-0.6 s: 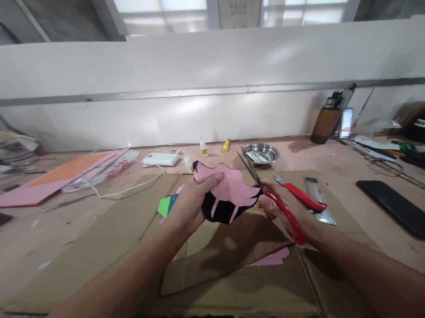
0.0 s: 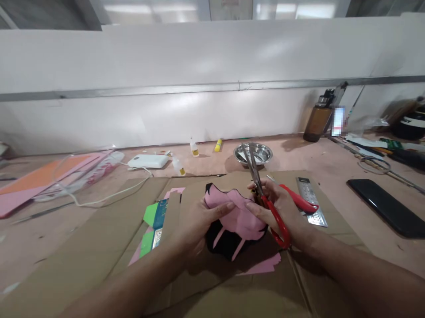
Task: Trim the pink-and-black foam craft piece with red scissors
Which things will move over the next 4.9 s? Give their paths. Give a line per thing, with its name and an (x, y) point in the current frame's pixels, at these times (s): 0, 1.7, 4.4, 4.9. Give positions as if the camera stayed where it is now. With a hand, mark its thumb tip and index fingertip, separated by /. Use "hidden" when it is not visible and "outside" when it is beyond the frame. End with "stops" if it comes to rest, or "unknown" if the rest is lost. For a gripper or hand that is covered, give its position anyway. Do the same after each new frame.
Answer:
pink-and-black foam craft piece: (234, 221) (221, 201) (226, 202) (224, 201)
left hand: (240, 206)/(238, 203) (214, 183)/(217, 179) stops
right hand: (245, 209)/(249, 191) (248, 214)/(244, 201) (250, 214)/(242, 191) (251, 210)/(245, 193)

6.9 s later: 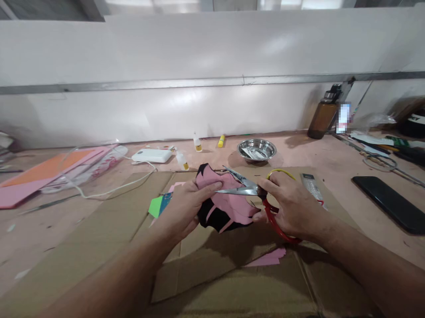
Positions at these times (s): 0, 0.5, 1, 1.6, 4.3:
left hand: (226, 184)/(228, 187) (227, 185)/(230, 186) (227, 184)/(229, 182) (225, 183)/(226, 181) (234, 191)/(234, 188)
right hand: (249, 219)/(254, 192) (252, 215)/(255, 194) (252, 214)/(254, 192) (258, 211)/(255, 194) (251, 215)/(254, 200)

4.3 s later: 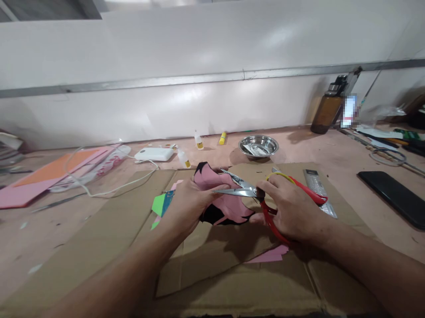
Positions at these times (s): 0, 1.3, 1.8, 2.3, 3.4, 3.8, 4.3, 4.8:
pink-and-black foam craft piece: (224, 201) (222, 196) (237, 214) (231, 208) (226, 211) (226, 208) (232, 230) (232, 230)
red-handled scissors: (260, 193) (270, 179) (264, 190) (265, 190) (260, 193) (270, 188) (266, 181) (262, 183)
left hand: (235, 188)/(235, 185) (231, 186)/(228, 185) (246, 201)/(246, 187) (238, 188)/(236, 189) (234, 190)/(230, 189) (235, 186)/(232, 190) (224, 184)/(218, 173) (243, 200)/(242, 172)
right hand: (253, 212)/(256, 197) (259, 189)/(257, 181) (249, 203)/(248, 191) (260, 202)/(252, 190) (264, 202)/(255, 195) (267, 189)/(259, 182) (275, 189)/(265, 178) (270, 190)/(262, 177)

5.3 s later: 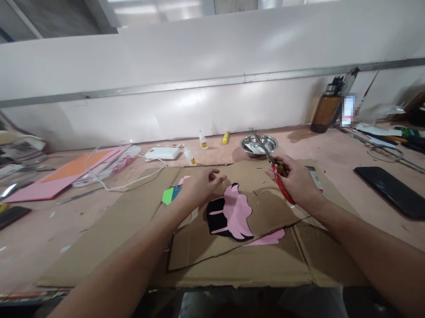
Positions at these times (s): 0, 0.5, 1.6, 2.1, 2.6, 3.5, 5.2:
pink-and-black foam craft piece: (230, 214) (230, 214) (236, 217) (255, 216) (253, 200) (231, 200) (236, 191)
red-handled scissors: (274, 165) (268, 169) (266, 172) (262, 180) (269, 170) (261, 185) (256, 188)
left hand: (225, 178)/(220, 174) (229, 200)/(227, 192) (238, 196)/(239, 189) (247, 184)/(244, 182) (250, 177)/(242, 180) (237, 181)/(229, 178) (237, 177)/(229, 164)
right hand: (268, 171)/(269, 161) (264, 176)/(263, 164) (262, 177)/(260, 165) (253, 191)/(251, 173) (261, 184)/(254, 173) (259, 195)/(251, 185) (258, 200)/(249, 190)

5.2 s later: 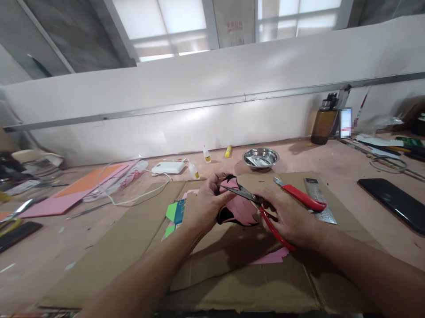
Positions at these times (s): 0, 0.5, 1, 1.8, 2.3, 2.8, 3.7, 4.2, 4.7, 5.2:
pink-and-black foam craft piece: (237, 206) (241, 209) (241, 209) (241, 210) (243, 212) (240, 217) stops
left hand: (239, 191)/(231, 178) (240, 190)/(231, 181) (238, 190)/(230, 177) (238, 191)/(234, 189) (238, 190)/(237, 188) (242, 192)/(236, 194) stops

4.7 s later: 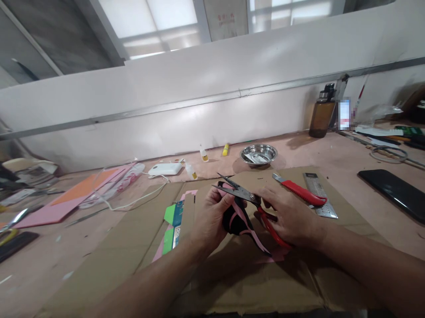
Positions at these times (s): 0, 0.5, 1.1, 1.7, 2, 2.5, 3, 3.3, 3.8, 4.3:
left hand: (240, 192)/(234, 193) (237, 190)/(232, 194) (232, 188)/(228, 191) (235, 190)/(235, 190) (238, 191)/(235, 193) (238, 191)/(235, 192) (236, 191)/(233, 191) stops

